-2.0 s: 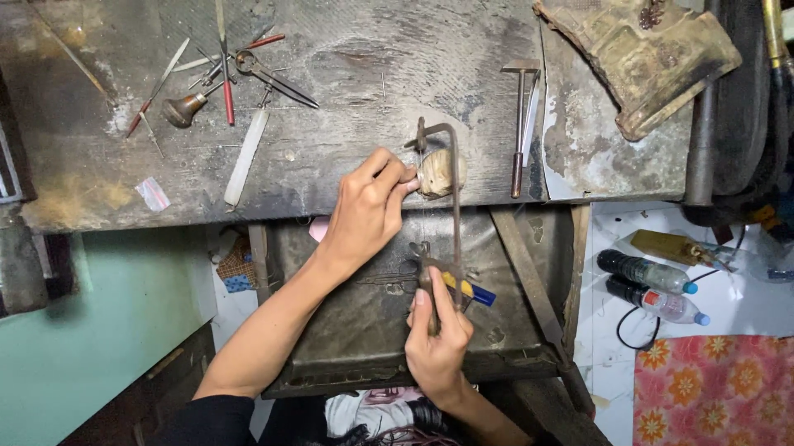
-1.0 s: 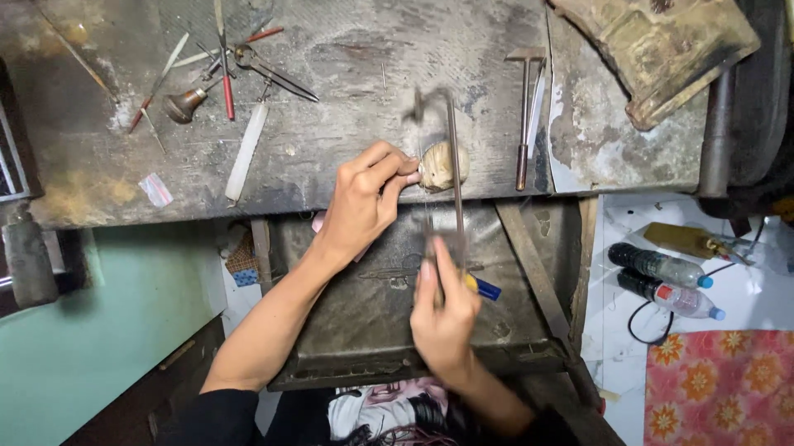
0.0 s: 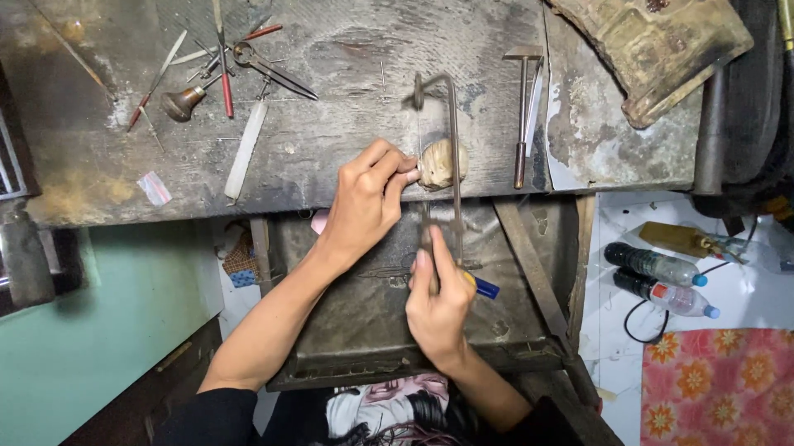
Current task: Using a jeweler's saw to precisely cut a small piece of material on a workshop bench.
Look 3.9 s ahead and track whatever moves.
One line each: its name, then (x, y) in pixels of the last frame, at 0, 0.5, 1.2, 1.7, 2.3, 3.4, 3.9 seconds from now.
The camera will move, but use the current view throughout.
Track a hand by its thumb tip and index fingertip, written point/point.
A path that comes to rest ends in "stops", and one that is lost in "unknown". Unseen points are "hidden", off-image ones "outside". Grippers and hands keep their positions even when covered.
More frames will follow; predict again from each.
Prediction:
jeweler's saw with wooden handle: (457, 181) (452, 219) (457, 210) (452, 220) (449, 207) (519, 199) (545, 202)
right hand: (422, 257)/(433, 228) (417, 292)/(429, 263) (422, 282)/(435, 252) (422, 297)/(435, 266) (415, 281)/(427, 251) (445, 283)/(461, 260) (474, 267)/(490, 249)

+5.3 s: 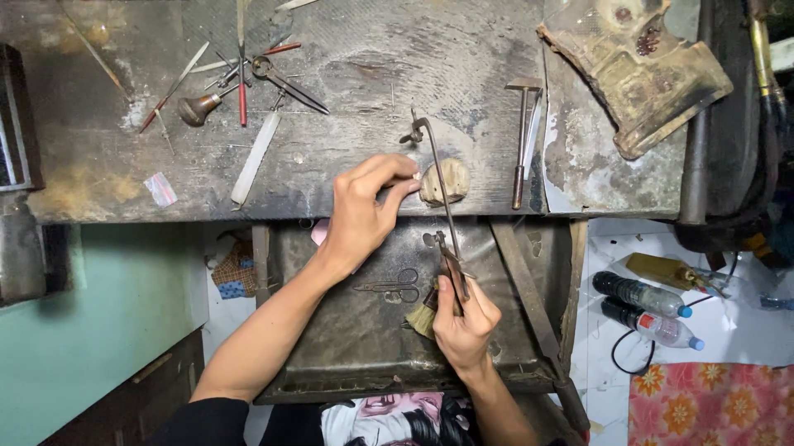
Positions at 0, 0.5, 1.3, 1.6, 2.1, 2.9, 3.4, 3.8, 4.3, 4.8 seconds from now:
jeweler's saw with wooden handle: (448, 211) (448, 200) (443, 200) (429, 181) (438, 205) (438, 184) (439, 199) (447, 209) (434, 167) (444, 196)
right hand: (443, 280)/(445, 268) (442, 273)/(445, 254) (437, 275)/(441, 253) (436, 254)/(435, 232) (440, 287)/(443, 263) (433, 260)/(436, 242) (440, 274)/(438, 252) (446, 288)/(444, 263) (432, 249)/(434, 230) (440, 274)/(445, 254)

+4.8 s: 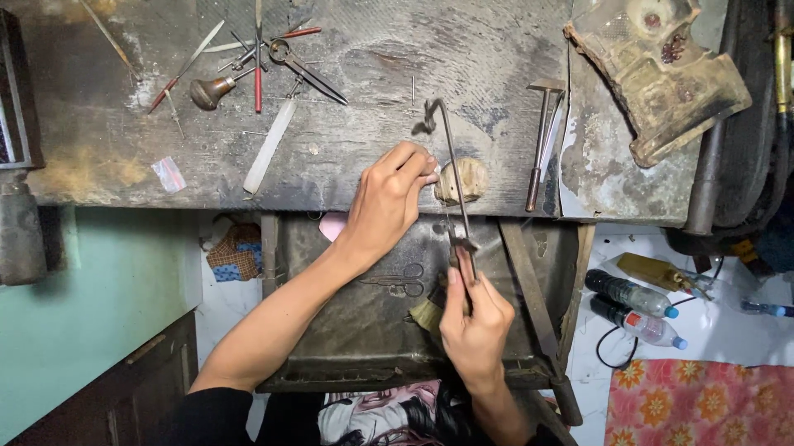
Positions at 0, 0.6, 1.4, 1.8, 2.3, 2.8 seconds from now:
jeweler's saw with wooden handle: (460, 196) (460, 199) (453, 171) (456, 193) (455, 175) (457, 202)
right hand: (452, 274)/(458, 254) (454, 275)/(453, 253) (445, 253)/(451, 229) (448, 271)/(449, 254) (451, 255)/(449, 232) (452, 279)/(452, 258)

